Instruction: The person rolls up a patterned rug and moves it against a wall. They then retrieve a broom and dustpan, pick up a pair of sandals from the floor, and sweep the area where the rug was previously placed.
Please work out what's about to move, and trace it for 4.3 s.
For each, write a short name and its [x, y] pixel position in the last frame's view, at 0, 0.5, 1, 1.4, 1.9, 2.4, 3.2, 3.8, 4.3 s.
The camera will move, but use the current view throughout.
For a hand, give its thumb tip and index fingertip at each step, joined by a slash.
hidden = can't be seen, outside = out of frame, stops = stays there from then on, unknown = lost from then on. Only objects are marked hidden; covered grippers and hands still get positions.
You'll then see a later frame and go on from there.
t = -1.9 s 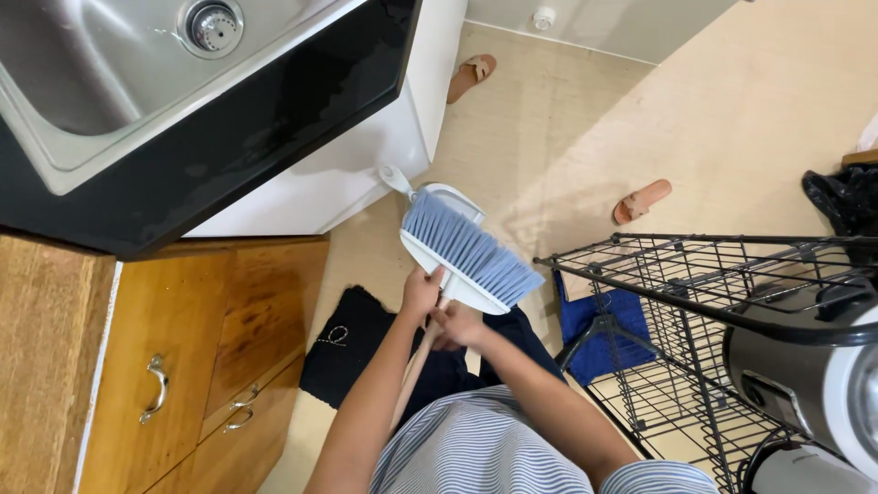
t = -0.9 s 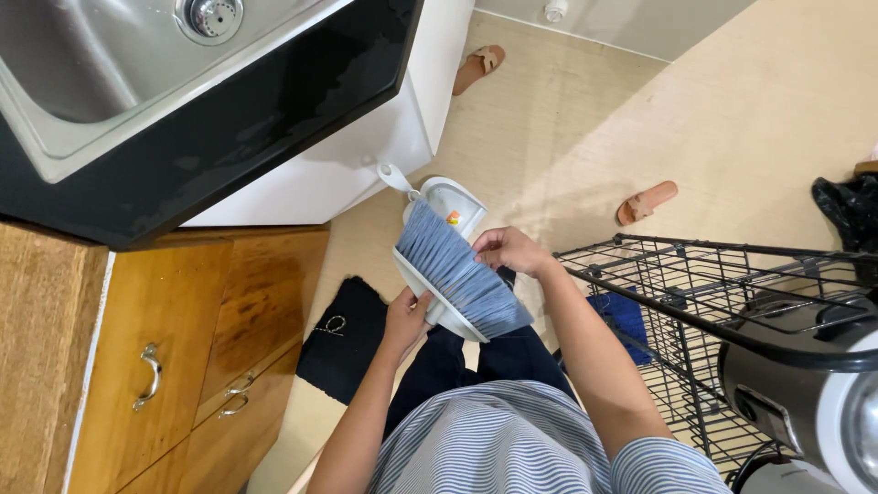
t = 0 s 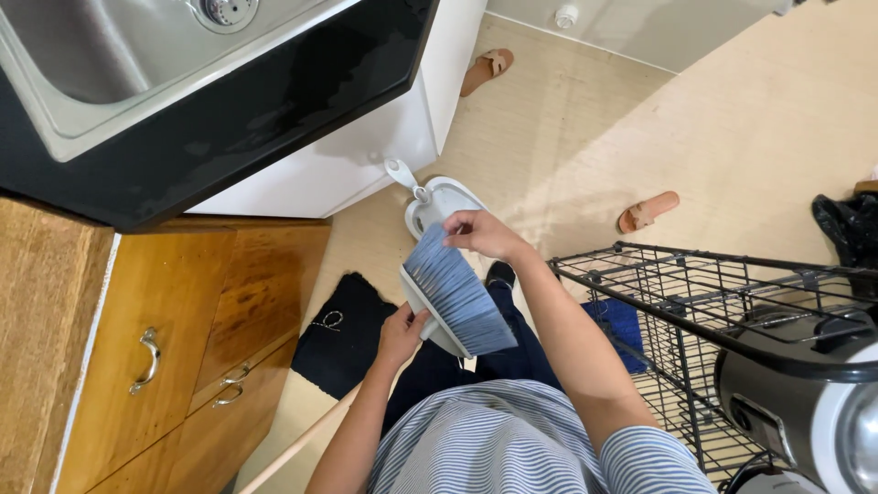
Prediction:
broom with blue bristles: [453, 295] [441, 292] [440, 297] [437, 292] [412, 272] [435, 269] [412, 265] [407, 264] [403, 263]
left hand: [427, 313]/[424, 305] [417, 309]/[413, 305] [419, 313]/[414, 309] [416, 310]/[411, 307] [393, 298]/[389, 291] [412, 290]/[408, 283] [392, 289]/[389, 281] [389, 290]/[388, 283] [383, 290]/[385, 284]
right hand: [446, 243]/[444, 235] [451, 230]/[452, 218] [463, 206]/[462, 203] [443, 229]/[444, 229] [500, 220]/[497, 217] [474, 267]/[454, 234] [487, 274]/[481, 272] [478, 281]/[461, 252] [492, 252]/[490, 250]

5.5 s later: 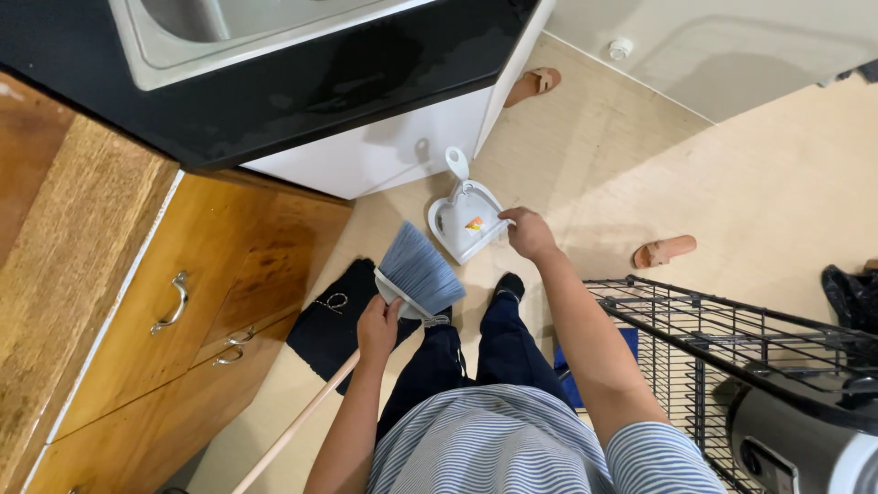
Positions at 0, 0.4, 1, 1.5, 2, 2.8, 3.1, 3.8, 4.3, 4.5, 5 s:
broom with blue bristles: [416, 276] [410, 276] [393, 285] [441, 249] [498, 217] [637, 200] [666, 217] [509, 173] [515, 173] [522, 167] [553, 164]
left hand: [398, 299]/[393, 298] [393, 301]/[389, 300] [377, 307]/[373, 303] [422, 279]/[416, 266] [491, 228]/[484, 201] [582, 224]/[565, 236] [600, 252]/[590, 249] [487, 217]/[481, 213] [472, 194]/[464, 191] [482, 194]/[475, 189] [502, 183]/[502, 173]
right hand: [511, 228]/[500, 217] [513, 214]/[513, 212] [510, 256]/[512, 255] [484, 291]/[481, 275] [512, 262]/[512, 265] [585, 219]/[579, 221] [619, 226]/[635, 232] [577, 209]/[577, 211] stops

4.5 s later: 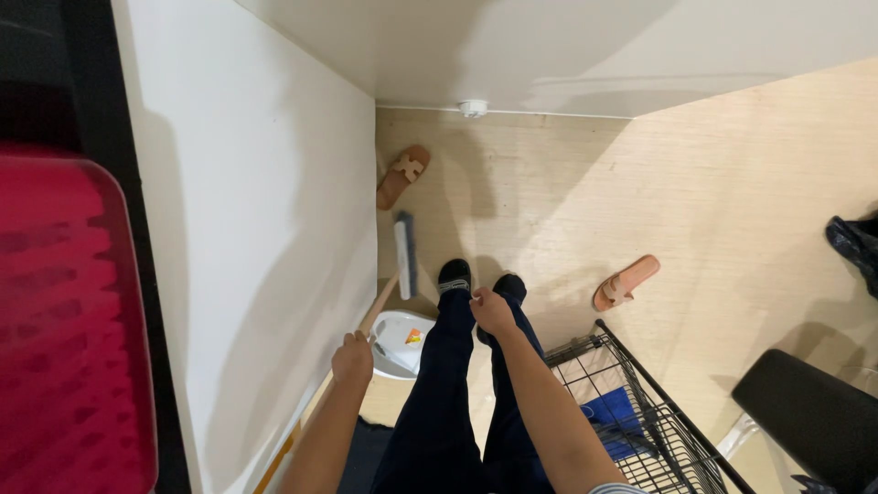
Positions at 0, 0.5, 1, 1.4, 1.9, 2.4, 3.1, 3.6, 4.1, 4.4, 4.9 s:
broom with blue bristles: [406, 257] [435, 238] [419, 254] [412, 287] stops
tan slide sandal: [402, 176] [402, 176] [402, 176] [402, 176] [402, 176] [529, 236] [601, 268] [602, 277] [603, 278] [624, 286] [713, 262]
tan slide sandal: [626, 283] [626, 283] [626, 283] [626, 283] [626, 283] [631, 299] [567, 327] [611, 297] [617, 309] [626, 325] [669, 260]
left hand: [363, 345]/[357, 338] [377, 324]/[374, 307] [393, 310]/[386, 293] [381, 246]/[377, 242] [373, 225]/[369, 220] [487, 246]/[484, 246] [542, 271]/[539, 275] [557, 283]/[541, 282] [568, 293]/[564, 292] [587, 296]/[587, 298] [686, 282]/[679, 275]
right hand: [471, 302]/[476, 294] [477, 304]/[482, 295] [473, 280]/[477, 273] [471, 253]/[475, 243] [495, 279]/[497, 268] [588, 323]/[608, 313] [547, 341]/[550, 341] [598, 315]/[594, 309] [589, 321]/[582, 317] [609, 341]/[619, 339] [640, 318]/[656, 312]

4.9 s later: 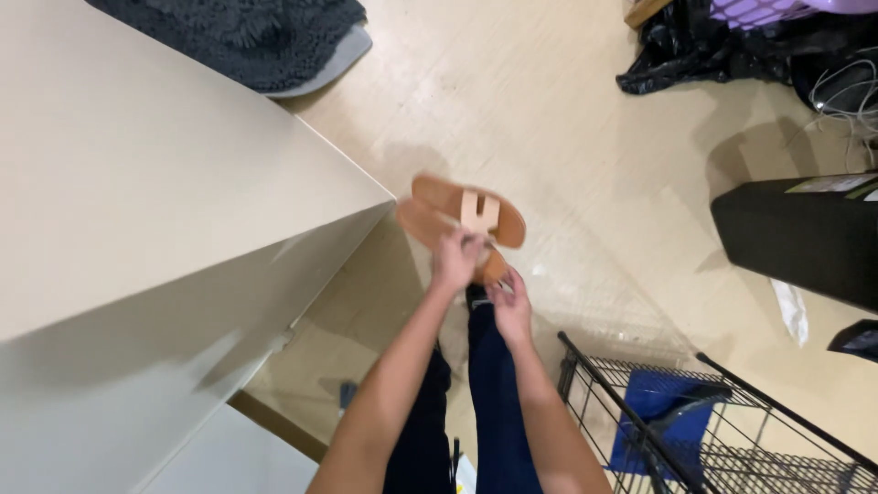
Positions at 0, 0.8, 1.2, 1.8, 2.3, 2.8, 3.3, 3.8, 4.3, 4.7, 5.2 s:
broom with blue bristles: [347, 395] [347, 395] [347, 395] [347, 395] [347, 395] [347, 395] [333, 357] [307, 283] [262, 329] [291, 314] [290, 297]
tan slide sandal: [469, 210] [195, 341] stops
tan slide sandal: [442, 237] [364, 159] stops
left hand: [480, 238]/[473, 234] [455, 247]/[439, 227] [471, 313]/[471, 315] [478, 389]/[480, 369] [397, 406]/[397, 387] outside outside outside [315, 487]/[316, 473] outside/[349, 482] [345, 485]/[348, 473]
right hand: [496, 287]/[509, 266] [478, 272]/[482, 256] [477, 316]/[479, 315] [501, 388]/[483, 393] [444, 417]/[453, 430] [391, 458]/[383, 441] [377, 480]/[385, 476] outside [327, 490]/[329, 469] outside/[347, 468] [335, 486]/[341, 453]

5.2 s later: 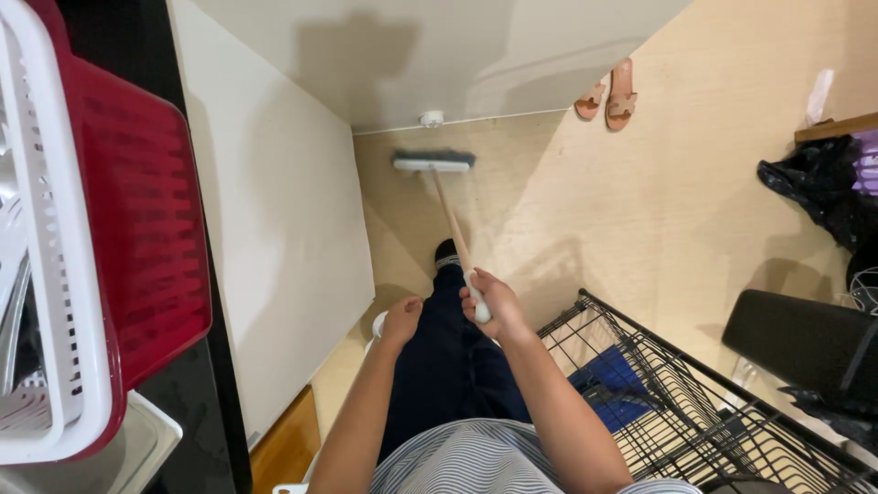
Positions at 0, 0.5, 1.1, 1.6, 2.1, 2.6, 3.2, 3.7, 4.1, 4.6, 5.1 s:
broom with blue bristles: [434, 162] [420, 170] [413, 175] [412, 189] [468, 161] [499, 150] [461, 172] [515, 170] [558, 121] [428, 146] [413, 179]
white long-handled dustpan: [380, 327] [380, 327] [380, 327] [380, 327] [380, 327] [380, 327] [368, 344] [387, 303] [384, 262] [377, 270] [350, 280]
left hand: [420, 303]/[419, 300] [404, 314]/[404, 311] [378, 325]/[378, 317] [413, 329]/[413, 321] [416, 344]/[416, 336] [406, 366]/[408, 365] [333, 360]/[324, 357] [333, 352]/[329, 353] [335, 347]/[333, 361] [337, 354]/[329, 348] [342, 358]/[345, 356]
right hand: [473, 276]/[472, 266] [472, 286]/[472, 278] [484, 267]/[483, 259] [499, 295]/[495, 290] [501, 299]/[496, 287] [519, 303]/[520, 289] [494, 300]/[491, 285] [502, 283]/[507, 274] [529, 228]/[537, 219] [483, 263]/[485, 248] [463, 274]/[465, 265]

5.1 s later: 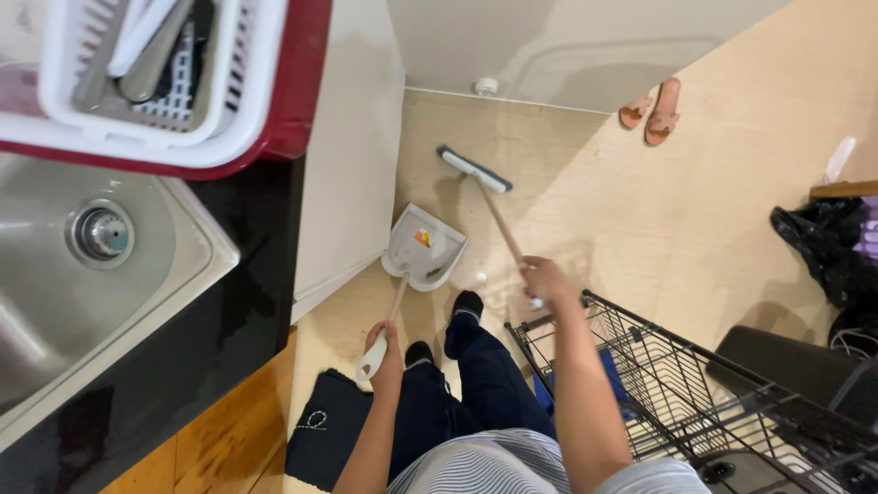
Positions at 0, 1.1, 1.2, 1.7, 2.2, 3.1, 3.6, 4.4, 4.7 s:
broom with blue bristles: [475, 169] [446, 150] [448, 138] [422, 143] [431, 144] [431, 144] [432, 102] [458, 81] [437, 156]
white long-handled dustpan: [424, 247] [413, 251] [413, 250] [408, 250] [411, 260] [405, 274] [409, 253] stops
left hand: [389, 324]/[388, 323] [387, 329]/[386, 328] [388, 329]/[388, 329] [388, 332]/[386, 330] [389, 338]/[388, 337] [382, 345]/[381, 345] [384, 348]/[382, 344] [382, 345]/[382, 342] [383, 340]/[384, 338]
right hand: [523, 267]/[522, 259] [502, 249]/[501, 240] [512, 245]/[513, 236] [486, 253]/[481, 238] [543, 230]/[540, 218] [545, 233]/[545, 216] [466, 246]/[472, 224] [522, 211]/[522, 197] [523, 249]/[519, 238]

